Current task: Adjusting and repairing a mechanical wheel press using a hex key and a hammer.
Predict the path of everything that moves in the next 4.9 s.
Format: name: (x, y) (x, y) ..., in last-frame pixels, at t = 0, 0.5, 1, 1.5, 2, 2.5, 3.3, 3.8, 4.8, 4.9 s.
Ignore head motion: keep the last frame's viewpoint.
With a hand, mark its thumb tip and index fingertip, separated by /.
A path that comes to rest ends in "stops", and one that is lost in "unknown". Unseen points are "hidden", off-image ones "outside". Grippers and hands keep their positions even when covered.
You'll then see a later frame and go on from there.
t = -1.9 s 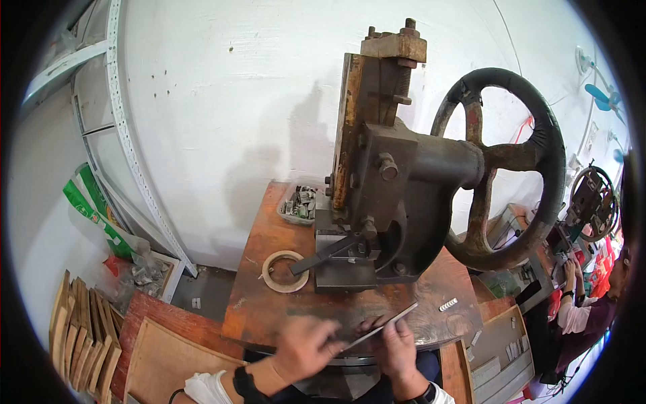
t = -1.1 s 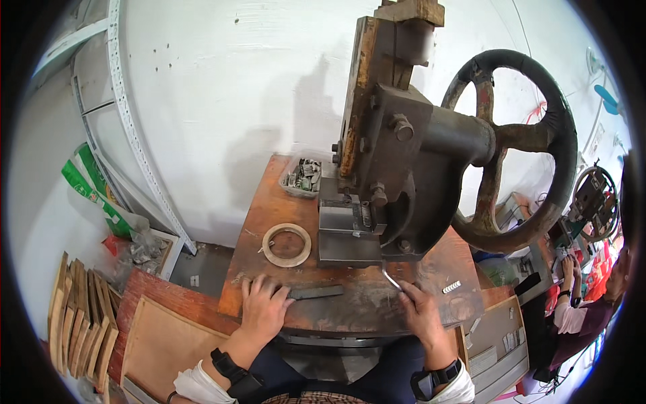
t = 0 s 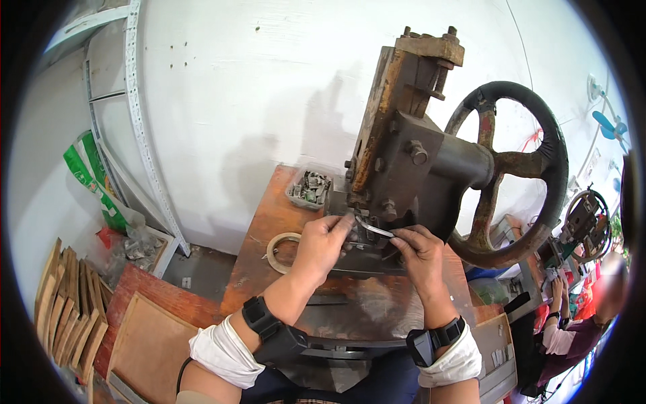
silver L-shaped hex key: (384, 233) (379, 234) (385, 234) (372, 228) (382, 235) (405, 264) (378, 304) (383, 297) (586, 161) (589, 160)
flat dark metal bar: (325, 300) (325, 300) (325, 300) (325, 300) (325, 300) (325, 300) (325, 300) (325, 300) (345, 221) (346, 221)
left hand: (351, 220)/(354, 226) (358, 211)/(357, 222) (348, 208)/(351, 224) (335, 209)/(335, 216) (340, 214)/(344, 222) (367, 259)/(370, 260) (373, 283)/(372, 287) (291, 309)/(287, 293) (324, 227)/(321, 215) (325, 226)/(322, 214)
right hand: (395, 241)/(396, 233) (393, 239)/(398, 231) (411, 240)/(412, 233) (397, 234)/(397, 227) (405, 242)/(402, 235) (429, 262)/(434, 248) (374, 316)/(377, 305) (384, 310)/(387, 303) (559, 153)/(555, 150) (561, 153)/(557, 150)

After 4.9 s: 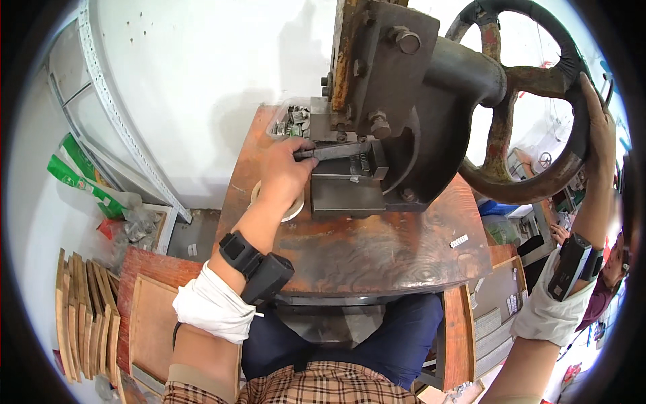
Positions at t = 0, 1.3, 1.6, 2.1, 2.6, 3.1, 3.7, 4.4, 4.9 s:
silver L-shaped hex key: hidden hidden hidden hidden hidden (572, 190) (575, 190) (553, 200) (521, 203)
flat dark metal bar: (333, 151) (310, 141) (305, 145) (303, 143) (305, 143) (297, 149) stops
left hand: (311, 161)/(306, 148) (301, 144)/(301, 136) (299, 144)/(300, 135) (300, 145)/(296, 130) (302, 147)/(295, 133) (290, 152)/(291, 142) (286, 147)/(287, 137) (290, 144)/(289, 136) (282, 146)/(281, 141)
right hand: (581, 78)/(574, 76) (582, 104)/(575, 99) (575, 131)/(571, 125) (570, 136)/(569, 129) (545, 168)/(552, 160) (544, 163)/(552, 156) (543, 163)/(552, 157) (527, 172)/(539, 165) (525, 185)/(537, 180)

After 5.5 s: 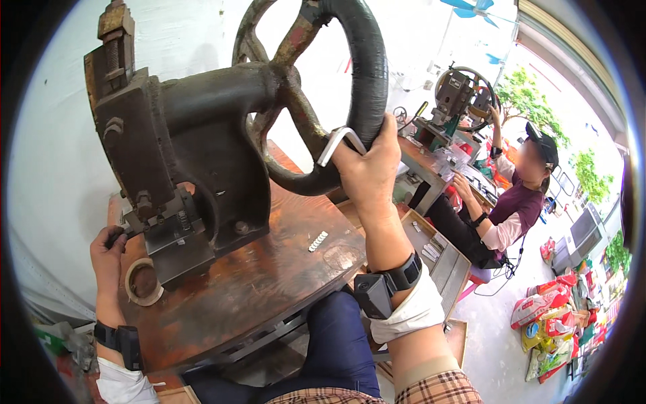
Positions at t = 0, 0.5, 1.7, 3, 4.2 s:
silver L-shaped hex key: (343, 133) (392, 131) (334, 198) (284, 304) (272, 263)
flat dark metal bar: (131, 231) (151, 231) (135, 234) hidden (138, 236)
large spoked press handwheel: (293, 83) (312, 73) (307, 80) (305, 74) (305, 74)
left hand: (121, 235)/(121, 230) (139, 230)/(140, 231) (124, 218)/(131, 223) (274, 368)/(267, 360) (247, 377)/(247, 373)
right hand: (334, 138)/(367, 113) (354, 130)/(378, 113) (314, 170)/(352, 152) (280, 320)/(282, 315) (278, 268)/(275, 271)

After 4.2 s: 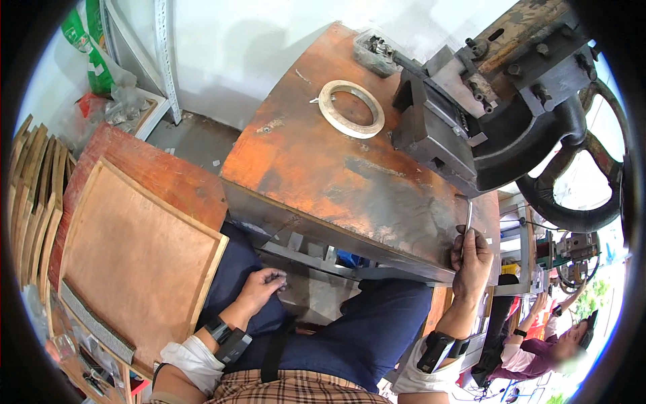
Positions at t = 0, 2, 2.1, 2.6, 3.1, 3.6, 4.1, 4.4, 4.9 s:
silver L-shaped hex key: (468, 222) (480, 136) (481, 138) (482, 146) (487, 148) (483, 146) (484, 146) (487, 148) (474, 147)
left hand: (284, 280)/(286, 276) (472, 97)/(467, 117) (471, 95)/(467, 115) (467, 97)/(465, 117) (459, 95)/(462, 117) (456, 95)/(457, 116) (466, 99)/(458, 119) (483, 120)/(470, 121) (479, 124)/(455, 115)
right hand: (470, 231)/(460, 230) (495, 148)/(499, 143) (497, 150)/(500, 145) (498, 161)/(496, 167) (527, 182)/(522, 173) (531, 160)/(517, 180) (525, 160)/(513, 182) (512, 165)/(507, 160) (473, 160)/(485, 148)

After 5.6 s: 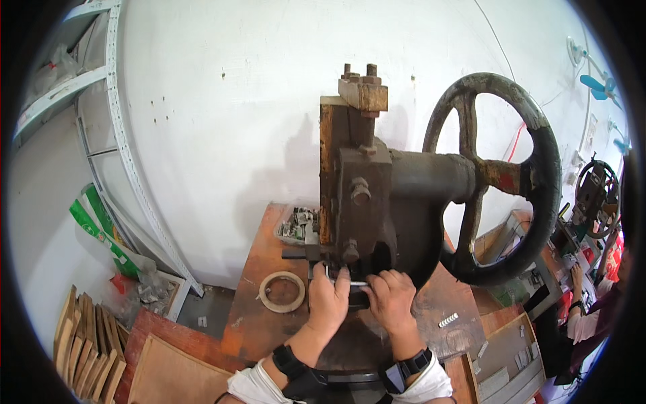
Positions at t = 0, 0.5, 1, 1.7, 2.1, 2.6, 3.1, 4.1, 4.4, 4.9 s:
silver L-shaped hex key: (359, 284) (343, 276) (371, 278) (367, 282) (363, 282) (371, 281) (331, 273) (339, 273) (339, 272) (393, 259)
left hand: (346, 269)/(334, 265) (311, 250)/(317, 264) (333, 253)/(336, 267) (325, 258)/(333, 271) (325, 258)/(330, 271) (373, 294)/(376, 279) (377, 288)/(378, 277) (382, 286)/(382, 280) (382, 285)/(382, 278) (388, 268)/(381, 257)
right hand: (364, 289)/(371, 280) (360, 285)/(373, 274) (412, 283)/(395, 278) (432, 253)/(415, 280) (426, 249)/(409, 280) (421, 258)/(414, 253) (397, 270)/(411, 230) (413, 270)/(410, 229) (415, 268)/(411, 228) (421, 248)/(411, 229)

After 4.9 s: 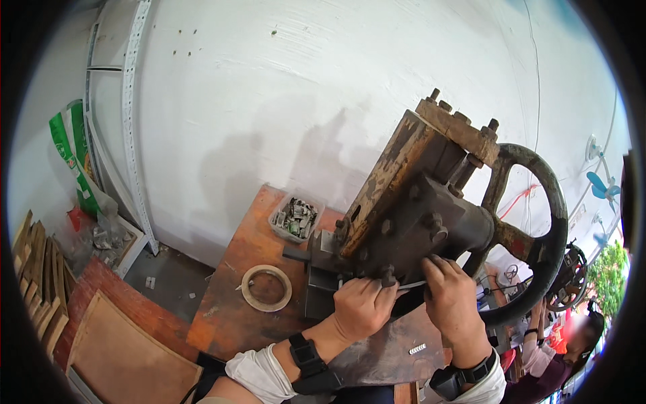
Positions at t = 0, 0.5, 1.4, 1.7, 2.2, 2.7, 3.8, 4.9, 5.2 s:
silver L-shaped hex key: (403, 287) (377, 290) (370, 289) (359, 309) (377, 300) (377, 302) (373, 305) (374, 306) (377, 308)
left hand: (393, 293)/(392, 282) (326, 297)/(318, 284) (335, 271)/(336, 282) (318, 271)/(330, 282) (357, 299)/(356, 295) (359, 298)/(359, 292) (355, 291)/(358, 294) (398, 299)/(398, 296) (407, 300)/(403, 297)
right hand: (431, 283)/(429, 263) (414, 294)/(408, 282) (407, 287)/(404, 279) (401, 301)/(398, 293) (400, 307)/(399, 299) (396, 307)/(394, 300) (382, 310)/(384, 303) (389, 315)/(395, 316) (395, 316)/(400, 315)

